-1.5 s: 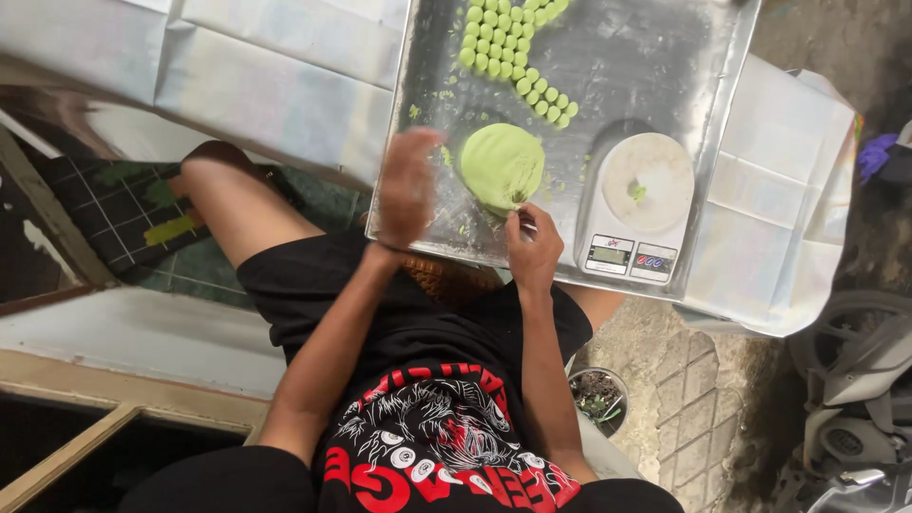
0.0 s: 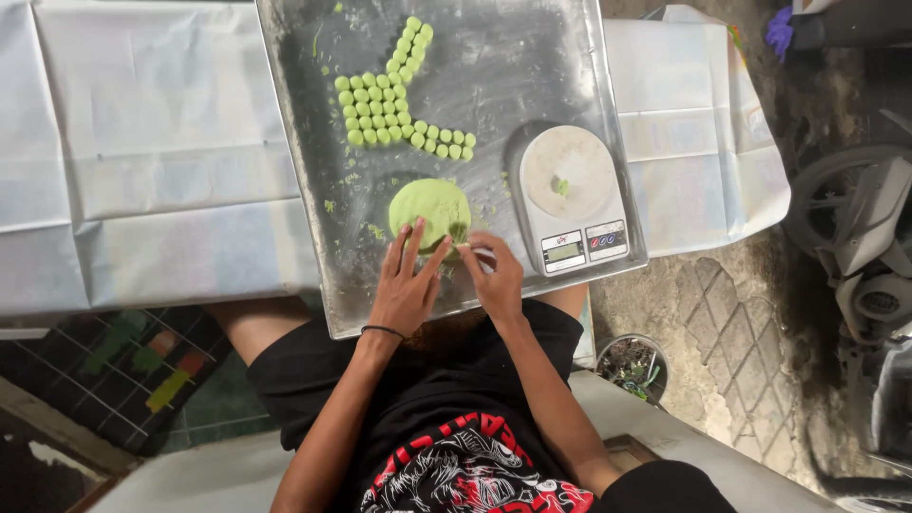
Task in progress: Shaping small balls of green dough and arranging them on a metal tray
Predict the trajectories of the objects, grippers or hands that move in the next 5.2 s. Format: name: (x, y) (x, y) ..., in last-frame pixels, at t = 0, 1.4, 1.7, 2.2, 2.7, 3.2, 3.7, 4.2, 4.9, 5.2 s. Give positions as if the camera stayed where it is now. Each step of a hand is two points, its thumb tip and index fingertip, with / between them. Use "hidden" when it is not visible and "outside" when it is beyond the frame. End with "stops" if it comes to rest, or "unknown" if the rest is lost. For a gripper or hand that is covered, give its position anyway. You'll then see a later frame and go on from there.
small green dough ball: (561, 187) (561, 187) (561, 187) (561, 187) (561, 187) (561, 187) (557, 181) (438, 267) (437, 279) (435, 278)
left hand: (435, 273)/(453, 241) (438, 275)/(452, 243) (441, 278)/(452, 243) (443, 277)/(456, 243) (437, 276)/(452, 243) (441, 278)/(451, 243) (439, 275)/(451, 244) (439, 284)/(433, 262) (439, 289)/(435, 269) (442, 291)/(438, 275)
right hand: (464, 247)/(470, 238) (558, 185)/(564, 181) (565, 202)/(578, 177) (456, 262)/(458, 243) (471, 273)/(470, 261) (579, 200)/(578, 191) (554, 189)/(562, 176) (441, 269)/(444, 268) (444, 276)/(448, 286) (445, 276)/(444, 278)

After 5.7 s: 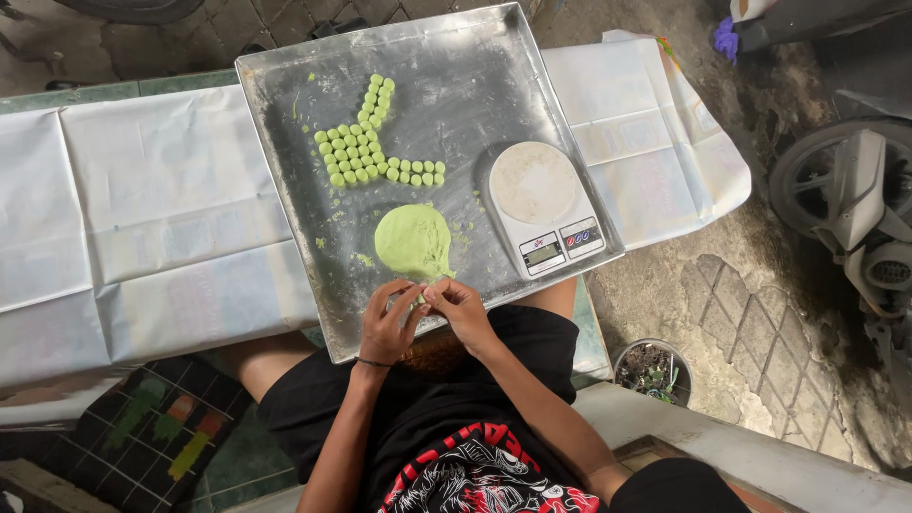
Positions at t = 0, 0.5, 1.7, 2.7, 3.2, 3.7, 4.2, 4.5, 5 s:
small green dough ball: (422, 298) (420, 300) (420, 296) (419, 292) (398, 289) (399, 280) (402, 281) (408, 287) (412, 294)
left hand: (427, 304)/(423, 288) (421, 303)/(421, 288) (415, 299)/(416, 289) (419, 299)/(418, 282) (404, 290)/(400, 287) (395, 286)/(402, 268) (403, 287)/(406, 267) (409, 293)/(410, 276) (420, 300)/(415, 289)
right hand: (425, 289)/(425, 298) (425, 290)/(421, 288) (419, 292)/(418, 290) (418, 288)/(422, 292) (441, 264)/(456, 246) (434, 269)/(436, 259) (445, 275)/(442, 269) (441, 276)/(440, 263) (416, 290)/(415, 283)

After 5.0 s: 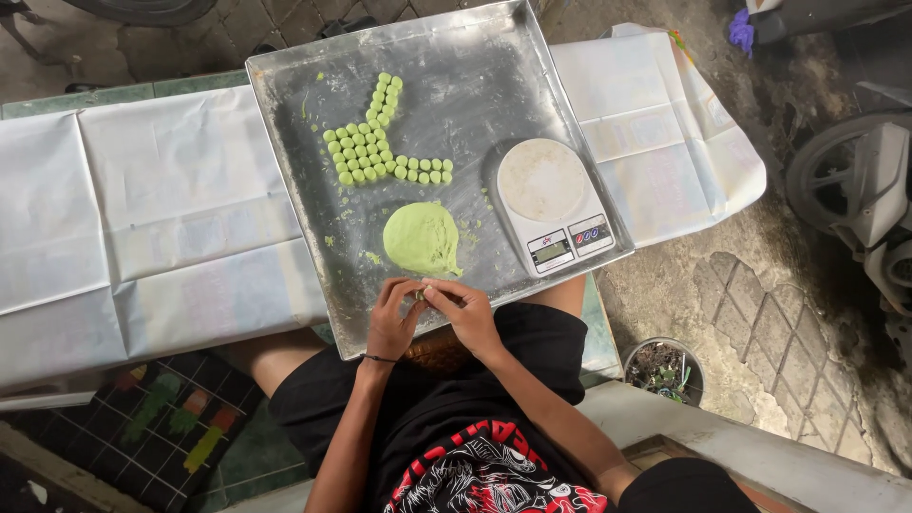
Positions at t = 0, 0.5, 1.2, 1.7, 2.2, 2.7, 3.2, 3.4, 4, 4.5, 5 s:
left hand: (428, 299)/(423, 288) (428, 298)/(422, 273) (430, 299)/(427, 293) (426, 297)/(421, 290) (415, 297)/(411, 297) (425, 300)/(420, 294) (415, 295)/(411, 296) (419, 296)/(417, 295) (414, 291)/(417, 289) (416, 292)/(416, 287) (408, 290)/(409, 289)
right hand: (424, 289)/(423, 282) (431, 289)/(431, 292) (440, 280)/(436, 285) (432, 290)/(437, 286) (426, 295)/(425, 296) (431, 289)/(432, 290) (422, 300)/(425, 304) (427, 292)/(428, 283) (422, 297)/(428, 294) (422, 290)/(422, 283) (418, 297)/(424, 292)

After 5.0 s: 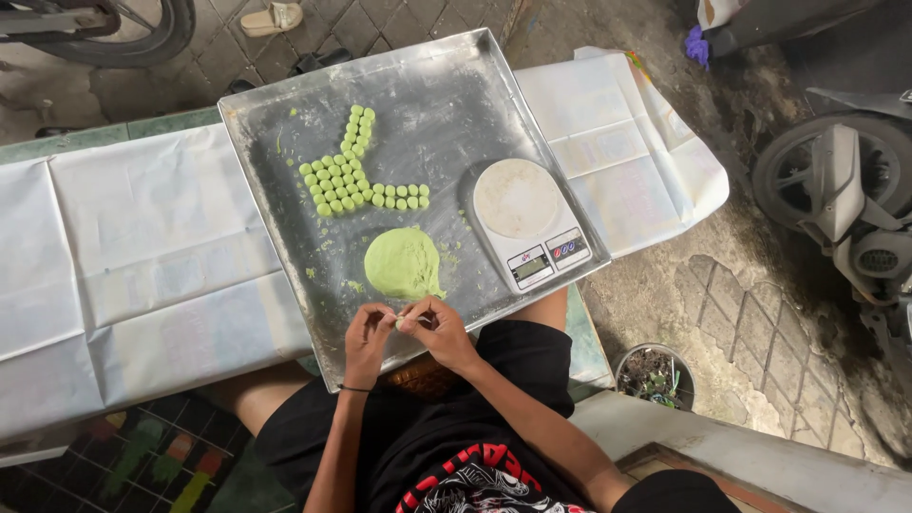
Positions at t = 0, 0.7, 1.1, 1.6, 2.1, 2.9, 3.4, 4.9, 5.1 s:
small green dough ball: (398, 318) (396, 317) (400, 314) (399, 316) (394, 318) (394, 317) (395, 317) (382, 214) (372, 172)
left hand: (390, 315)/(391, 314) (390, 317)/(392, 312) (397, 318)/(397, 312) (390, 315)/(394, 309) (391, 319)/(394, 320) (393, 317)/(394, 316) (391, 314)/(395, 315) (385, 218)/(385, 202) (373, 184)/(375, 164)
right hand: (400, 322)/(406, 316) (398, 317)/(405, 315) (405, 307)/(406, 307) (399, 320)/(404, 311) (396, 318)/(396, 314) (397, 317)/(398, 312) (396, 315)/(401, 310) (419, 291)/(413, 283) (421, 290)/(415, 286)

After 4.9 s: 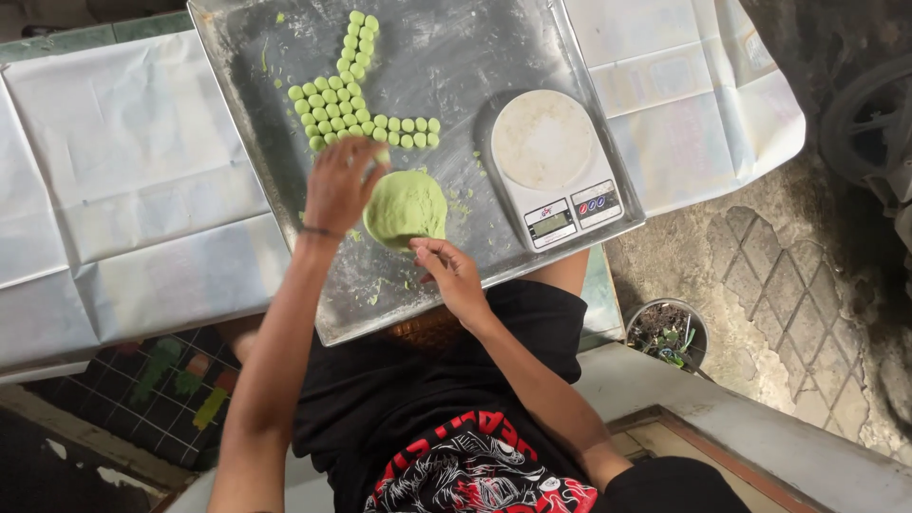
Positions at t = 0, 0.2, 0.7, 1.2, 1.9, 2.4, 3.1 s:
small green dough ball: (382, 155) (373, 102) stops
small pinch of green dough: hidden hidden hidden hidden hidden (437, 256) (527, 198)
left hand: (385, 160)/(386, 142) (373, 117)/(375, 92) (370, 102)/(374, 96) (372, 115)/(379, 99) (422, 218)/(413, 188) (425, 223)/(412, 190) (423, 225)/(410, 193)
right hand: (419, 250)/(414, 240) (422, 248)/(416, 242) (425, 246)/(419, 240) (422, 238)/(433, 215) (429, 255)/(431, 236) (437, 265)/(441, 257) (523, 203)/(547, 175)

